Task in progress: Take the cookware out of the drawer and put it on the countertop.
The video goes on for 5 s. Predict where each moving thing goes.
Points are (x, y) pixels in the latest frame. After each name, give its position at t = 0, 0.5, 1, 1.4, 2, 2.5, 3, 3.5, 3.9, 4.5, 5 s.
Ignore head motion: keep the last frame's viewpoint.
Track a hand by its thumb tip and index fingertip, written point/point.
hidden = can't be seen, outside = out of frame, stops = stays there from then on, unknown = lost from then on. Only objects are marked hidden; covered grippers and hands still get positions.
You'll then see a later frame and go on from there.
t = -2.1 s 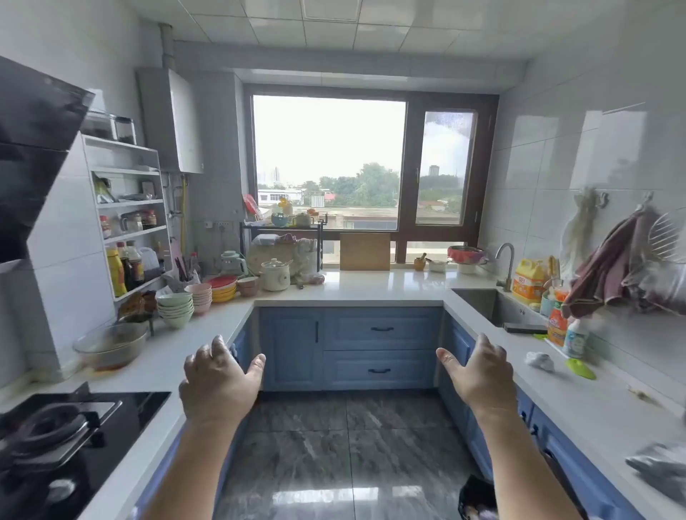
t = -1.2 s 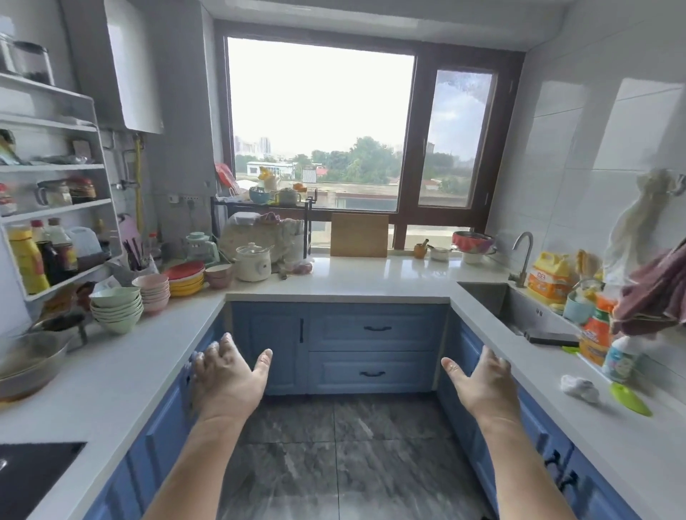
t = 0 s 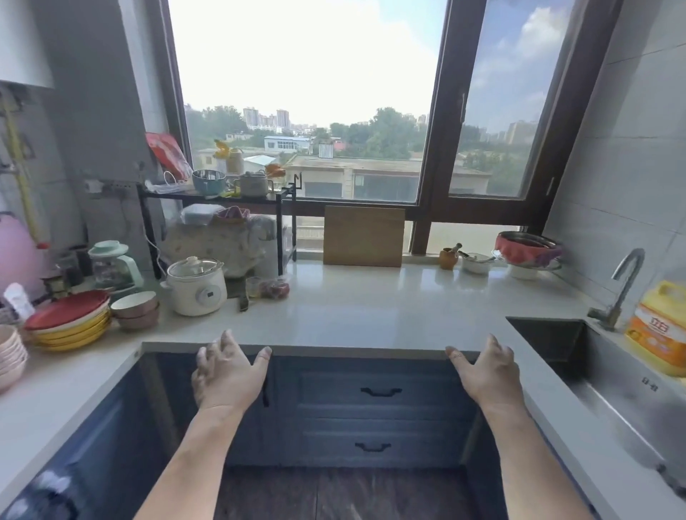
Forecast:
blue drawer with wire rack: (381, 390) (381, 390) (381, 390) (381, 390) (381, 390) (379, 396) (384, 412) (387, 410) (386, 419) (387, 448) (390, 447)
left hand: (263, 343)/(220, 329) (291, 286)/(262, 274) (307, 276)/(283, 267) (316, 311)/(295, 306) (319, 368)/(299, 366) (318, 374)/(297, 371) (322, 389)/(290, 392) (331, 387)/(289, 383) (331, 397)/(286, 392) (341, 409)/(299, 450) (366, 417)/(327, 392)
right hand: (449, 348)/(490, 342) (417, 303)/(445, 302) (415, 299)/(437, 303) (412, 334)/(432, 338) (376, 386)/(388, 386) (372, 389)/(382, 398) (381, 415)/(391, 417) (419, 386)/(454, 389) (421, 391)/(458, 393) (431, 419)/(473, 425) (463, 419)/(482, 403)

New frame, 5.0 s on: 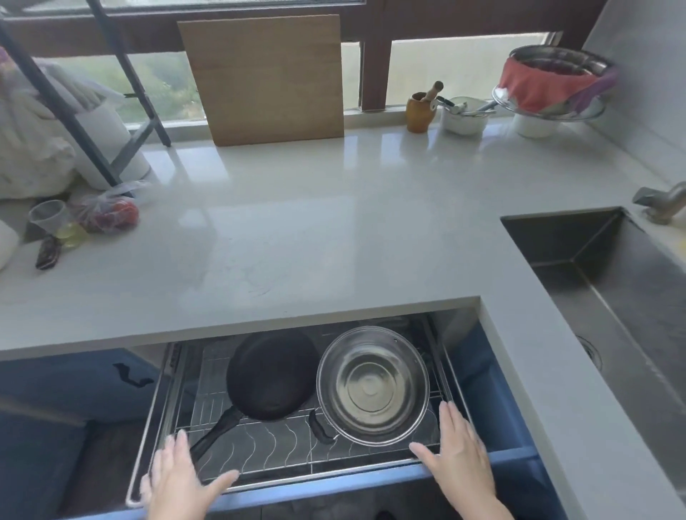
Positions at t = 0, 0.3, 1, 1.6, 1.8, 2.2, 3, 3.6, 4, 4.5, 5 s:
stainless steel pot with black handles: (372, 385) (372, 385) (372, 387) (362, 388) (357, 388) (349, 394) (399, 289) (394, 241) (394, 227) stops
left hand: (243, 462)/(176, 425) (325, 443)/(288, 377) (329, 419)/(319, 353) (323, 417)/(320, 348) (307, 416)/(306, 341) (286, 427)/(295, 354) (342, 317)/(335, 230) (343, 260)/(347, 216) (334, 253)/(326, 210) (268, 435)/(232, 395) (253, 508)/(203, 465)
right hand: (409, 438)/(444, 395) (427, 427)/(436, 362) (423, 425)/(421, 353) (414, 427)/(415, 355) (414, 427)/(415, 355) (415, 436)/(400, 362) (470, 342)/(462, 254) (447, 272)/(442, 220) (441, 273)/(459, 224) (407, 419)/(447, 365) (411, 497)/(451, 418)

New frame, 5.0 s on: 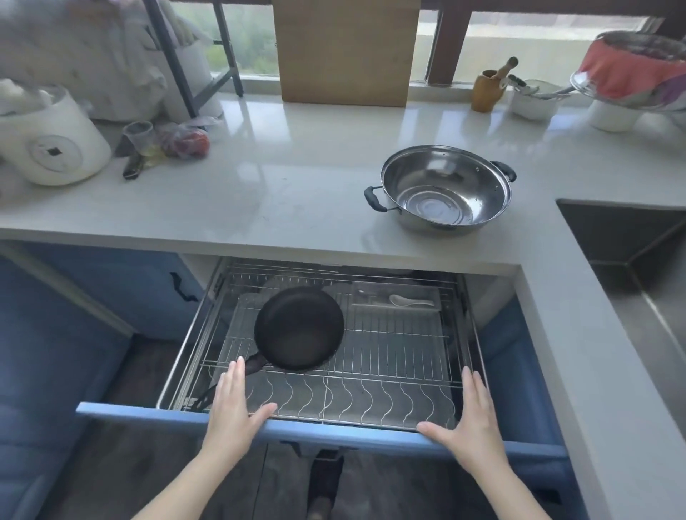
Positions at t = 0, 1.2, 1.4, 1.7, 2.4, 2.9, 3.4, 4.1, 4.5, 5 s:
black frying pan: (299, 328) (299, 328) (298, 333) (298, 331) (317, 326) (338, 339) (306, 265) (281, 194) (288, 179) (292, 185)
left hand: (274, 402)/(236, 358) (268, 378)/(252, 322) (268, 379)/(251, 323) (272, 376)/(255, 319) (275, 358)/(277, 302) (282, 382)/(272, 297) (247, 310)/(249, 218) (230, 218)/(249, 162) unknown
right hand: (418, 426)/(470, 368) (339, 353)/(349, 300) (338, 357)/(336, 299) (329, 361)/(326, 303) (352, 360)/(349, 302) (383, 394)/(394, 301) (350, 320)/(355, 228) (304, 223)/(313, 179) (304, 206)/(320, 170) (314, 233)/(354, 200)

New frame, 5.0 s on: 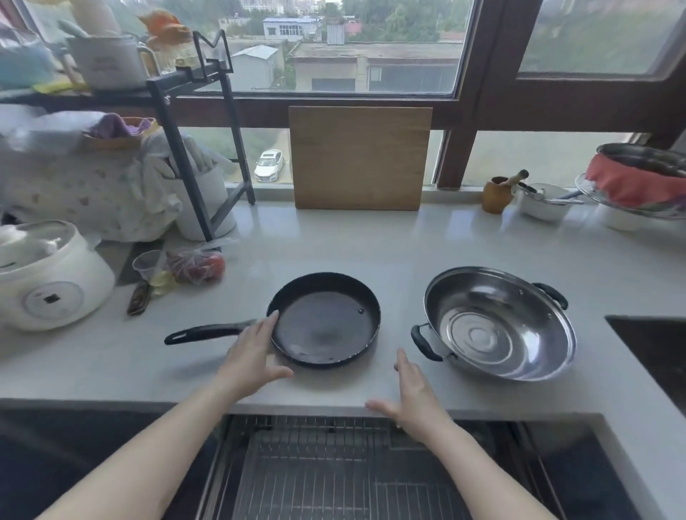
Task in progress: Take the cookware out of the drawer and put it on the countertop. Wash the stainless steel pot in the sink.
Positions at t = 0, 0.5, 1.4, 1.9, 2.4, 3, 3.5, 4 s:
blue drawer with wire rack: (359, 472) (359, 472) outside outside (383, 487) (376, 432) (375, 428) (421, 425)
left hand: (293, 370)/(273, 309) outside outside outside (282, 508)/(203, 496) (283, 438)/(253, 446) (287, 441)/(252, 430) (453, 393)/(443, 335)
right hand: (363, 398)/(401, 345) outside outside outside (495, 507)/(566, 504) (468, 445)/(505, 440) (490, 456)/(527, 429) (575, 460)/(641, 444)

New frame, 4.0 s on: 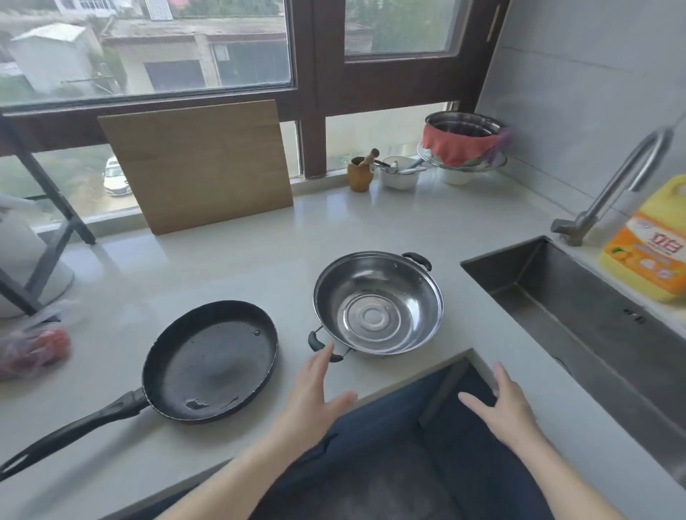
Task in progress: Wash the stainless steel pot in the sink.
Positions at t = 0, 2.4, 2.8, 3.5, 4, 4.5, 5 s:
stainless steel pot with black handles: (377, 303) hidden hidden (545, 328) (545, 328) (545, 335) (549, 340)

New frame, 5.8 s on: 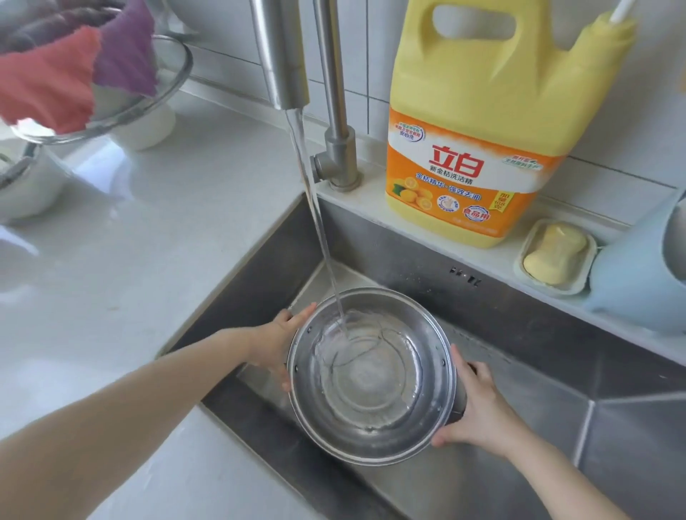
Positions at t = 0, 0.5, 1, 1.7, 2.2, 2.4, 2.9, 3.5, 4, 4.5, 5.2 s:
stainless steel pot with black handles: (372, 375) (351, 335) (375, 350) (421, 286) (463, 275) (552, 265) (444, 352) (280, 314) (337, 291) (312, 321) (437, 301)
left hand: (288, 392)/(313, 298) (249, 333)/(295, 217) (231, 368)/(292, 231) (302, 325)/(275, 193) (293, 282)/(225, 185) (310, 276)/(232, 158) (307, 373)/(327, 223) (115, 274)/(241, 139) (216, 347)/(235, 190) (168, 318)/(253, 177) (291, 329)/(245, 220)
right hand: (430, 449)/(453, 339) (405, 469)/(471, 327) (513, 463)/(511, 254) (539, 412)/(664, 265) outside outside (596, 476)/(630, 273) (381, 446)/(423, 299) (475, 371)/(485, 168) (404, 452)/(457, 314) (584, 419)/outside

